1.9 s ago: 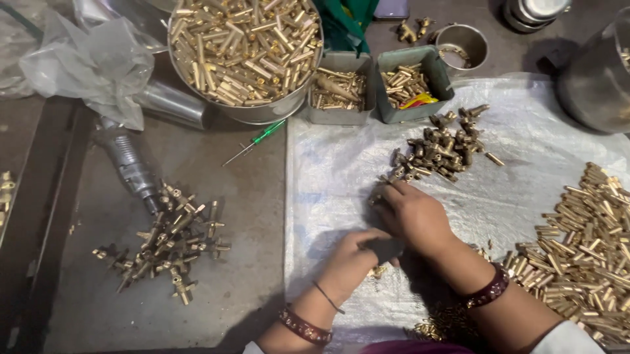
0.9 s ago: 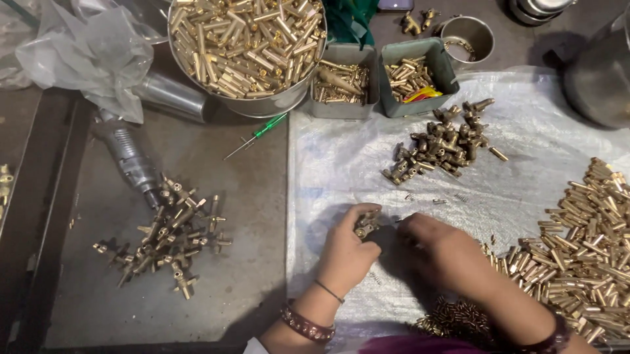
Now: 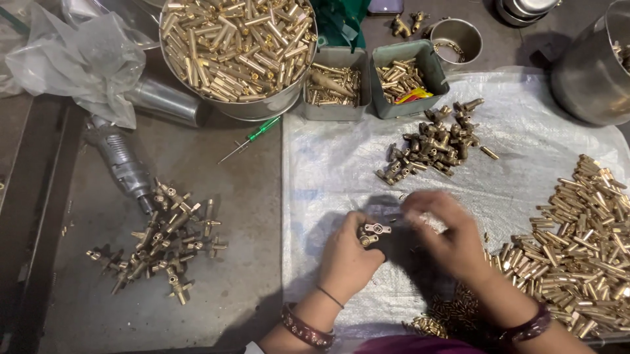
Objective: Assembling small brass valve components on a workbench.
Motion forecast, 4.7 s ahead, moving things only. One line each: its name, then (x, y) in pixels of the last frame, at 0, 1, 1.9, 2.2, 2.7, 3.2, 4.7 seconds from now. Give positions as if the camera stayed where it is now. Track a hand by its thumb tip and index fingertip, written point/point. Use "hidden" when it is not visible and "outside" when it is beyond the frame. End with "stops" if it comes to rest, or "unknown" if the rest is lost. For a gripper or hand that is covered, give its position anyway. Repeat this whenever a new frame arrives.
handful of brass valve bodies: (373, 233) (384, 241) (385, 249) (375, 250) (361, 247) (361, 246) (194, 224)
left hand: (380, 251)/(373, 225) (394, 255)/(394, 234) (399, 261)/(403, 255) (389, 229)/(397, 245) (363, 206)/(380, 232) (352, 212)/(368, 214) (217, 228)/(207, 206)
right hand: (415, 217)/(414, 207) (405, 224)/(398, 223) (402, 242)/(395, 237) (408, 235)/(399, 224) (399, 225)/(396, 212) (384, 234)/(379, 220) (468, 269)/(472, 261)

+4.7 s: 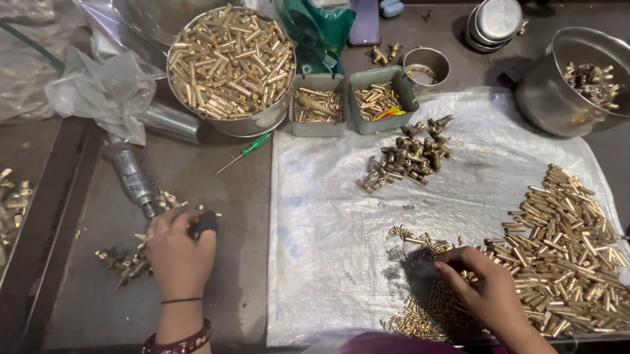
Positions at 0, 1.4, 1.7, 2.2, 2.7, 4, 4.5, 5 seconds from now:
heap of brass valve bodies: (411, 155) (387, 259) (381, 264) (375, 227) stops
handful of brass valve bodies: hidden hidden hidden hidden hidden (370, 291) (379, 289) (391, 297)
left hand: (209, 228)/(202, 209) (362, 250)/(366, 219) (349, 256)/(355, 239) (332, 260)/(339, 241) (364, 286)/(373, 268) (383, 312)/(397, 290) (388, 310)/(401, 293) (388, 321)/(396, 310)
right hand: (439, 267)/(444, 260) (393, 234)/(375, 225) (437, 219)/(410, 214) (392, 271)/(388, 255) (402, 258)/(402, 246) (432, 254)/(424, 238) (433, 267)/(435, 254) (407, 294)/(394, 278)

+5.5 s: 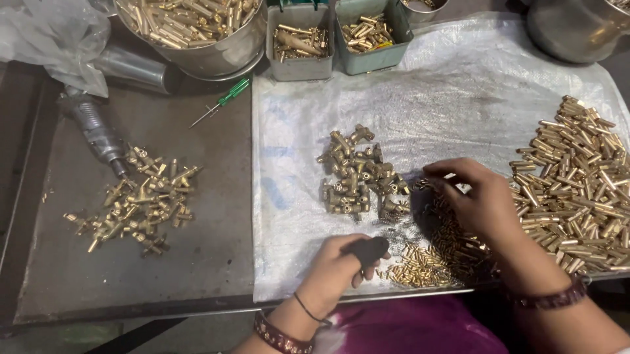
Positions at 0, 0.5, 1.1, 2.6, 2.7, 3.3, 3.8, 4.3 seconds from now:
handful of brass valve bodies: (366, 260) (353, 256) (357, 259) (370, 248) (371, 250) (361, 248) (360, 243) (362, 241)
left hand: (371, 260)/(383, 260) (358, 230)/(369, 257) (354, 240)/(366, 245) (373, 264)/(383, 245) (375, 264)/(383, 247) (370, 269)/(380, 253) (364, 263)/(384, 245) (373, 263)/(386, 248)
right hand: (425, 198)/(420, 179) (411, 199)/(409, 188) (375, 255)/(374, 242) (387, 252)/(373, 239) (388, 253)/(376, 241) (398, 255)/(384, 242) (451, 210)/(448, 190) (427, 223)/(428, 204)

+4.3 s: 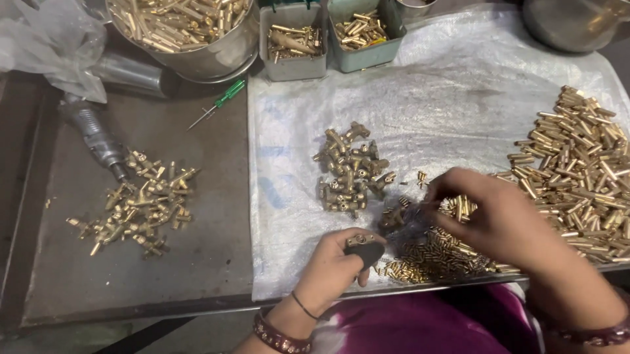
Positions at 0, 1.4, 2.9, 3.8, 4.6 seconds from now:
handful of brass valve bodies: (360, 240) (348, 256) (348, 260) (359, 238) (355, 249)
left hand: (371, 261)/(384, 247) (349, 226)/(360, 247) (348, 237)/(365, 243) (362, 254)/(363, 219) (368, 251)/(378, 237)
right hand: (424, 221)/(425, 202) (394, 218)/(390, 205) (413, 278)/(399, 245) (387, 239)/(381, 223) (382, 239)/(377, 225)

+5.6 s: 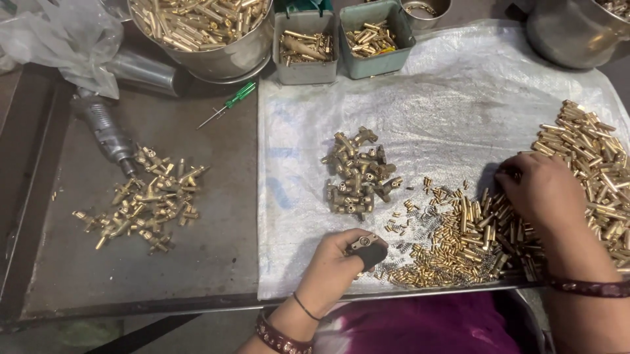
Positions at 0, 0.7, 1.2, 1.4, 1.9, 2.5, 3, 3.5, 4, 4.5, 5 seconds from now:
handful of brass valve bodies: (361, 243) (358, 236) (362, 238) (365, 243) (373, 250) (352, 255) (350, 256) (350, 259) (353, 266) (178, 192) hidden
small brass spindle: hidden (384, 231) (397, 226) (395, 240) (379, 242) hidden hidden hidden hidden hidden hidden
left hand: (375, 254)/(385, 244) (368, 253)/(379, 237) (371, 254)/(381, 238) (377, 254)/(385, 240) (381, 262)/(384, 256) (359, 226)/(371, 241) (349, 220)/(363, 238) (348, 221)/(360, 235) (352, 238)/(363, 238) (200, 203)/(195, 179) (386, 192)/(394, 171)
right hand: (500, 179)/(510, 166) (398, 237)/(389, 227) (403, 234)/(394, 221) (394, 246)/(387, 238) (385, 242)/(376, 239) (443, 207)/(432, 203) (406, 231)/(394, 219) (379, 244)/(377, 230) (371, 256)/(372, 241) (413, 215)/(412, 199) (431, 186)/(429, 174)

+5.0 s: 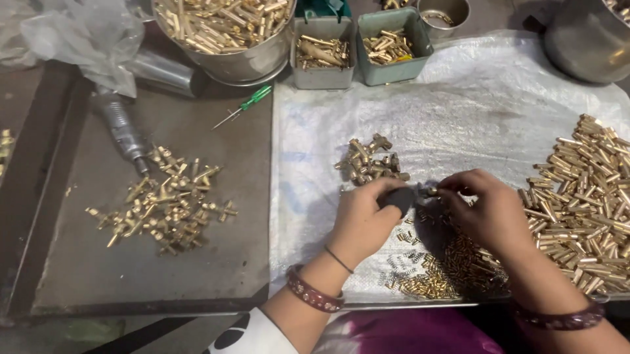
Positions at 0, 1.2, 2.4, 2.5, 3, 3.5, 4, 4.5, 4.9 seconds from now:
handful of brass valve bodies: hidden (390, 195) (389, 201) (395, 210) (403, 219) (382, 208) (386, 210) (385, 217) (382, 205)
left hand: (396, 204)/(404, 183) (386, 213)/(397, 187) (390, 222)/(401, 196) (392, 228)/(401, 199) (400, 239)/(409, 231) (386, 191)/(395, 207) (384, 198)/(398, 213) (380, 199)/(392, 208) (380, 186)/(394, 206)
right hand: (441, 198)/(439, 185) (427, 199)/(426, 182) (442, 187)/(437, 174) (425, 194)/(420, 185) (419, 214)/(417, 204) (430, 220)/(424, 205) (420, 208)/(418, 194) (399, 215)/(399, 200) (409, 190)/(407, 176)

